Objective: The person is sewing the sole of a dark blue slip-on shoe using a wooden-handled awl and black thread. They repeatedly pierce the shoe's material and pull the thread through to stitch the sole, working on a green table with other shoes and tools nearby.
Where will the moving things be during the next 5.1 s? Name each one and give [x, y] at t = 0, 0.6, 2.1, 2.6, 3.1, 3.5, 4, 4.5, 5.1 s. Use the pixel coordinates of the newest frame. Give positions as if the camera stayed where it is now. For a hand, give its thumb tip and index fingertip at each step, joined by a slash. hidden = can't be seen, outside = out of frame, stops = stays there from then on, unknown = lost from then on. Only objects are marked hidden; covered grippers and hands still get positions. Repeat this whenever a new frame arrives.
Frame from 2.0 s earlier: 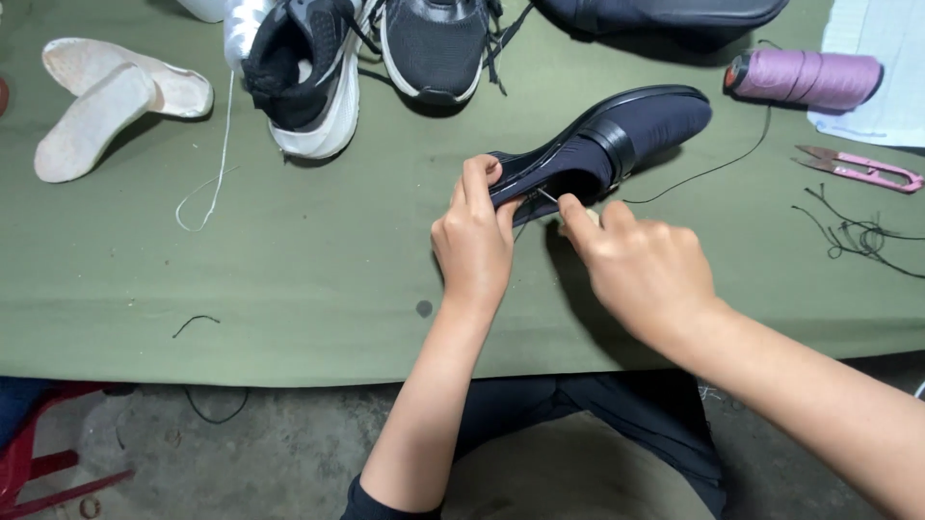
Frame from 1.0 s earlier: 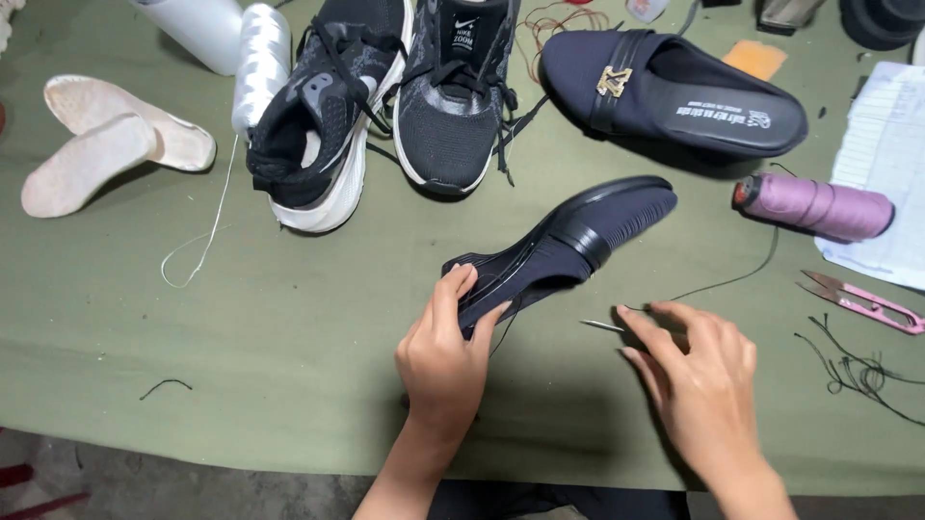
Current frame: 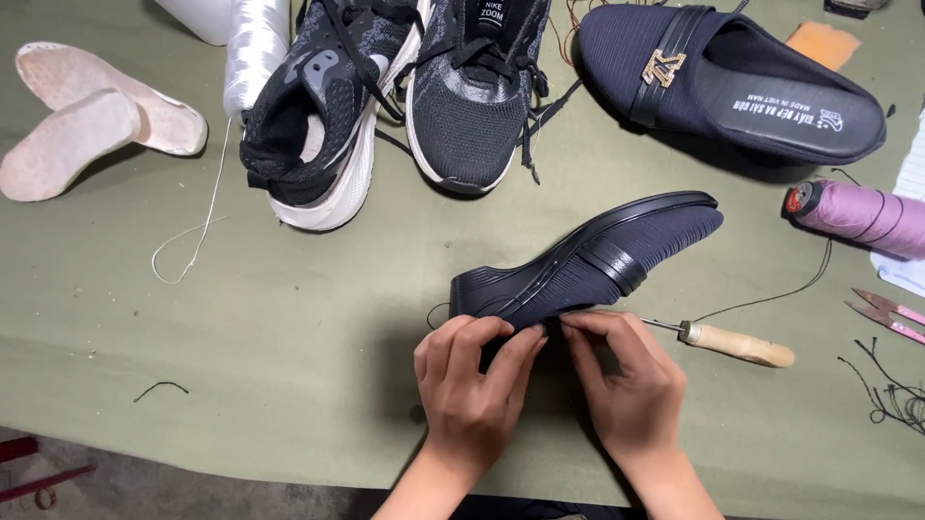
black stitching thread: [551, 326] [550, 328] [542, 365] [535, 371] [530, 359] [538, 347] [530, 380] [510, 382] [517, 372]
left hand: [534, 333]/[534, 330] [525, 336]/[516, 338] [530, 406]/[531, 427] [518, 481]/[534, 459] [491, 303]/[487, 309] [491, 302]/[484, 319] [450, 321]/[453, 333] [486, 320]/[461, 309] [510, 328]/[480, 372]
right hand: [574, 327]/[568, 321] [569, 322]/[566, 320] [563, 334]/[559, 322] [540, 366]/[511, 365] [510, 361]/[508, 345] [495, 341]/[507, 353] [496, 340]/[518, 361] [518, 356]/[507, 371] [574, 378]/[548, 399]

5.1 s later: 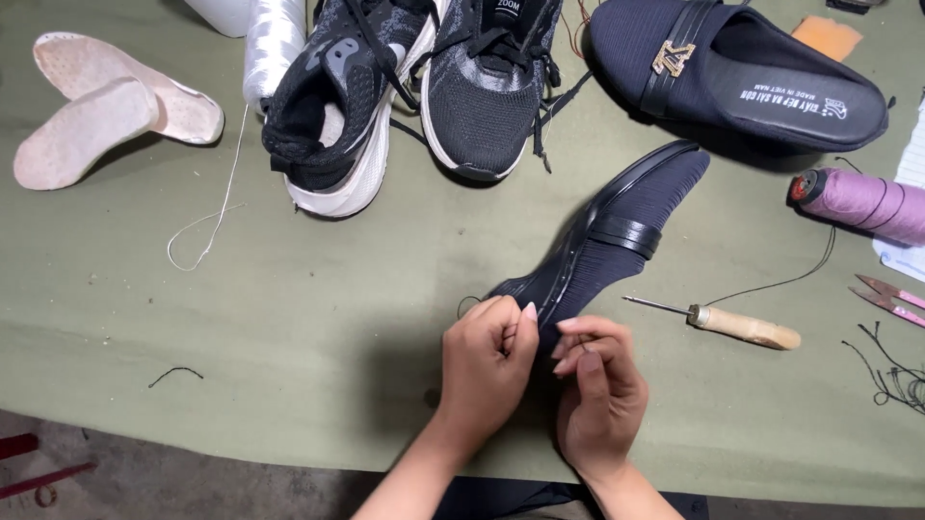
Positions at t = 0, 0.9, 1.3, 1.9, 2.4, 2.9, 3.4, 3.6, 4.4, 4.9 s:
dark blue slip-on shoe: [601, 243] [529, 193] [608, 228] [578, 224] [580, 236] [588, 235] [592, 232] [588, 229] [589, 229] [578, 224]
black stitching thread: [549, 329] [508, 306] [510, 327] [568, 307] [483, 323] [443, 296] [467, 291] [467, 292] [463, 300] [459, 307]
left hand: [527, 308]/[498, 350] [475, 306]/[488, 344] [469, 293]/[511, 289] [476, 266]/[505, 307] [436, 313]/[472, 320] [546, 302]/[545, 309] [588, 310]/[558, 300] [587, 311]/[550, 297] [570, 307]/[550, 311] [528, 293]/[519, 322]
right hand: [591, 354]/[564, 377] [543, 306]/[523, 344] [532, 335]/[509, 366] [603, 307]/[581, 337] [582, 309]/[590, 303] [580, 311]/[592, 307] [577, 311]/[592, 313] [582, 308]/[597, 304] [565, 320]/[579, 313] [555, 320]/[574, 319]

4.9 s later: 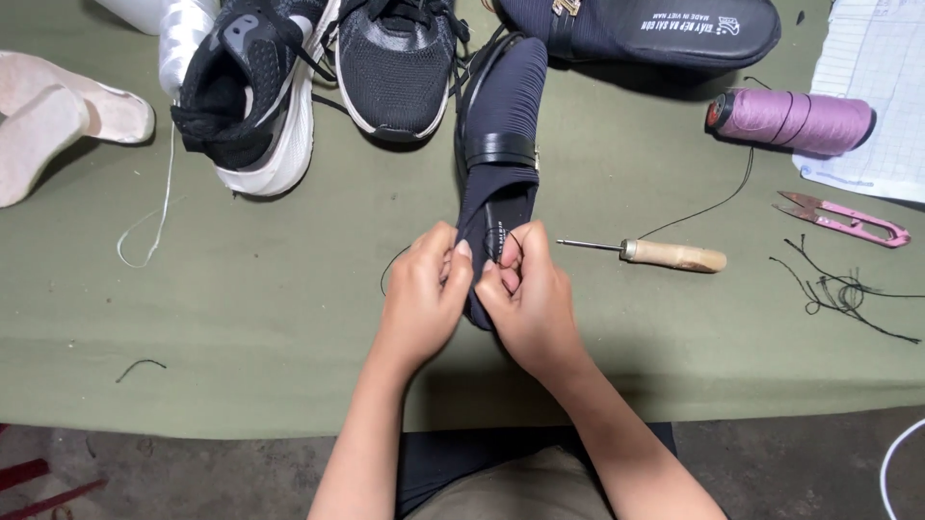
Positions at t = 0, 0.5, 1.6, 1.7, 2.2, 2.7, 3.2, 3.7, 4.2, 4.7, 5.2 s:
dark blue slip-on shoe: [499, 173] [474, 185] [540, 205] [545, 210] [544, 212] [536, 209] [529, 206] [522, 200] [518, 213] [524, 207] [499, 204]
black stitching thread: [393, 267] [391, 264] [419, 264] [418, 266] [405, 258] [413, 262] [413, 264] [414, 273] [483, 379] [483, 383] [481, 390]
left hand: [457, 246]/[452, 275] [445, 260]/[470, 249] [505, 285]/[493, 308] [502, 300]/[500, 315] [493, 282]/[506, 301] [469, 261]/[487, 284] [461, 252]/[476, 277] [457, 252]/[470, 276] [459, 466]/[438, 482] [545, 305]/[491, 240] [451, 262]/[471, 227]
right hand: [491, 271]/[507, 267] [472, 287]/[495, 276] [526, 290]/[547, 257] [541, 291]/[550, 263] [506, 298]/[530, 261] [506, 294]/[534, 251] [503, 293]/[531, 244] [506, 293]/[530, 242] [558, 386]/[567, 312] [571, 309]/[559, 281] [483, 297]/[489, 236]

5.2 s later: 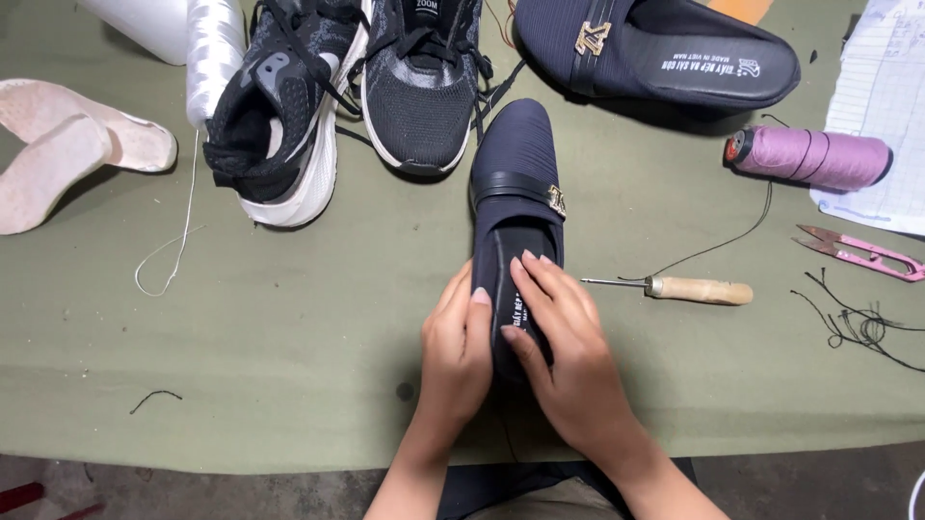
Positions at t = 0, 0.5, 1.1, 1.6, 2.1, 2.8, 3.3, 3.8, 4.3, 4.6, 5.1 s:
dark blue slip-on shoe: [517, 231] [534, 233] [537, 232] [533, 267] [534, 264] [535, 265] [544, 238] stops
black stitching thread: [506, 430] [506, 430] [506, 430] [506, 430] [512, 427] [502, 335] [518, 295] [518, 295] [517, 310] [520, 304] [539, 300]
left hand: [476, 293]/[494, 256] [504, 311]/[503, 265] [505, 310]/[506, 267] [495, 360]/[498, 357] [516, 353]/[491, 350] [464, 312]/[503, 350] [474, 283]/[523, 317] [462, 261]/[482, 306] [480, 275]/[512, 318] [479, 282]/[516, 322] [472, 294]/[516, 319]
right hand: [510, 330]/[515, 268] [528, 307]/[537, 260] [539, 305]/[541, 258] [553, 339]/[552, 313] [548, 357]/[548, 352] [537, 356]/[558, 363] [530, 313]/[563, 322] [533, 306]/[560, 328] [541, 306]/[564, 329] [561, 312]/[561, 310] [625, 284]/[605, 311]

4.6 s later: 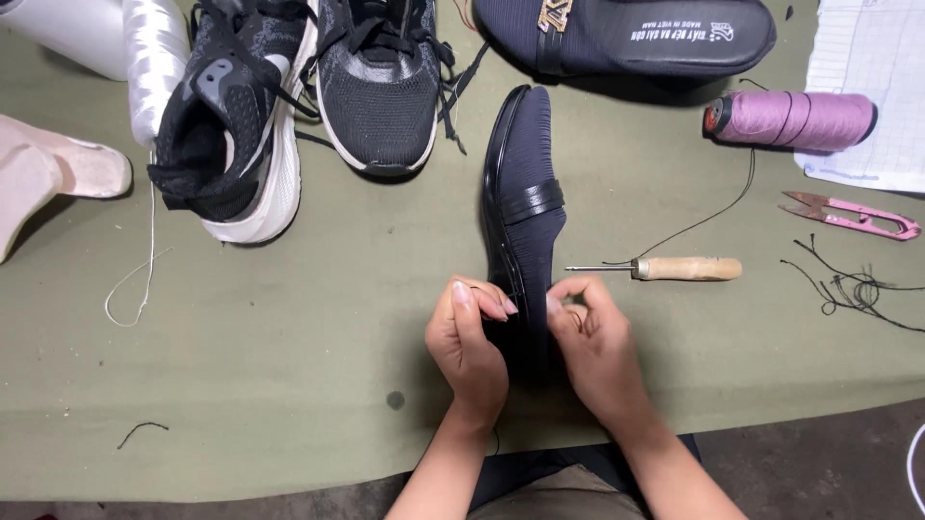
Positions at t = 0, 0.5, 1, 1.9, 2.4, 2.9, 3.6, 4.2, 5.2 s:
dark blue slip-on shoe: [523, 228] [519, 226] [505, 224] [510, 222] [506, 230] [505, 233] [525, 237] [538, 239] [528, 210]
wooden-handled awl: [666, 269] [666, 269] [666, 269] [666, 269] [666, 269] [666, 269] [666, 269] [673, 291] [532, 330]
black stitching thread: [503, 303] [522, 300] [505, 291] [504, 288] [509, 305] [438, 412] [498, 354] stops
left hand: [458, 285]/[501, 322] [452, 299]/[500, 320] [430, 289]/[484, 316] [432, 284]/[484, 312] [456, 302]/[496, 338] [372, 511]/[363, 482] [461, 325]/[462, 299] [478, 329]/[477, 311] [437, 293]/[443, 266]
right hand: [549, 304]/[548, 302] [611, 272]/[592, 301] [578, 259]/[568, 296] [557, 258]/[553, 295] [570, 274]/[558, 310] [573, 383]/[565, 407] [647, 369]/[637, 339] [666, 308]/[673, 284] [539, 351]/[521, 313]

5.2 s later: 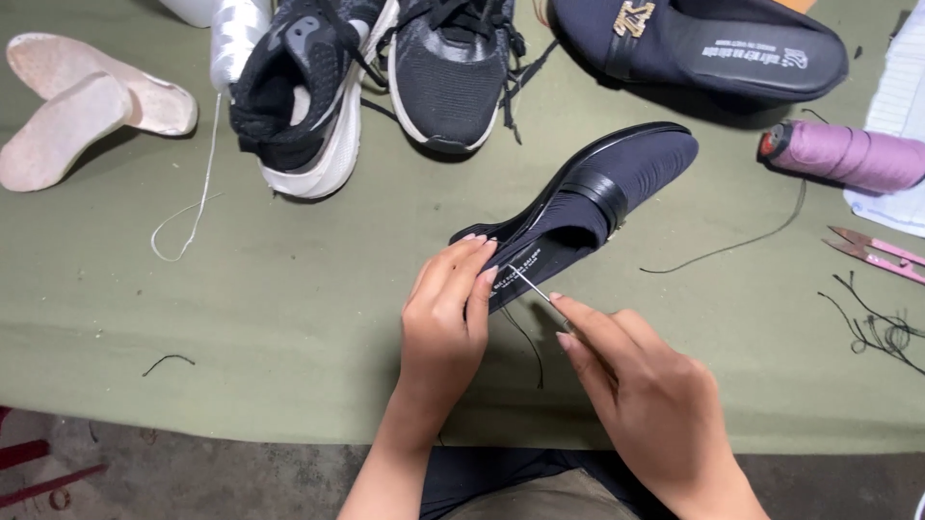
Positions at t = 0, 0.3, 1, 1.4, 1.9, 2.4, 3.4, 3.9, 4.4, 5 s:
dark blue slip-on shoe: [578, 209] [583, 211] [585, 214] [581, 223] [580, 227] [579, 232] [583, 224] [589, 218] [580, 215] [586, 222]
wooden-handled awl: [571, 321] [576, 313] [570, 309] [579, 315] [597, 332] [625, 324] [677, 298] stops
black stitching thread: [529, 344] [529, 344] [529, 344] [529, 344] [529, 344] [529, 344] [379, 294] [370, 289] [362, 285] [361, 286]
left hand: [484, 272]/[493, 248] [484, 267]/[489, 246] [485, 259]/[490, 246] [496, 277]/[492, 260] [483, 301]/[481, 293] [371, 316]/[354, 291] [464, 308]/[456, 305] [509, 275]/[504, 268] [491, 249]/[492, 255] [500, 266]/[497, 270]
right hand: [575, 342]/[561, 304] [583, 336]/[571, 297] [579, 337]/[571, 296] [585, 345]/[577, 302] [605, 358]/[591, 313] [633, 349]/[623, 310] [571, 319]/[550, 320] [594, 355]/[576, 341] [557, 307]/[544, 326] [535, 308]/[522, 319]

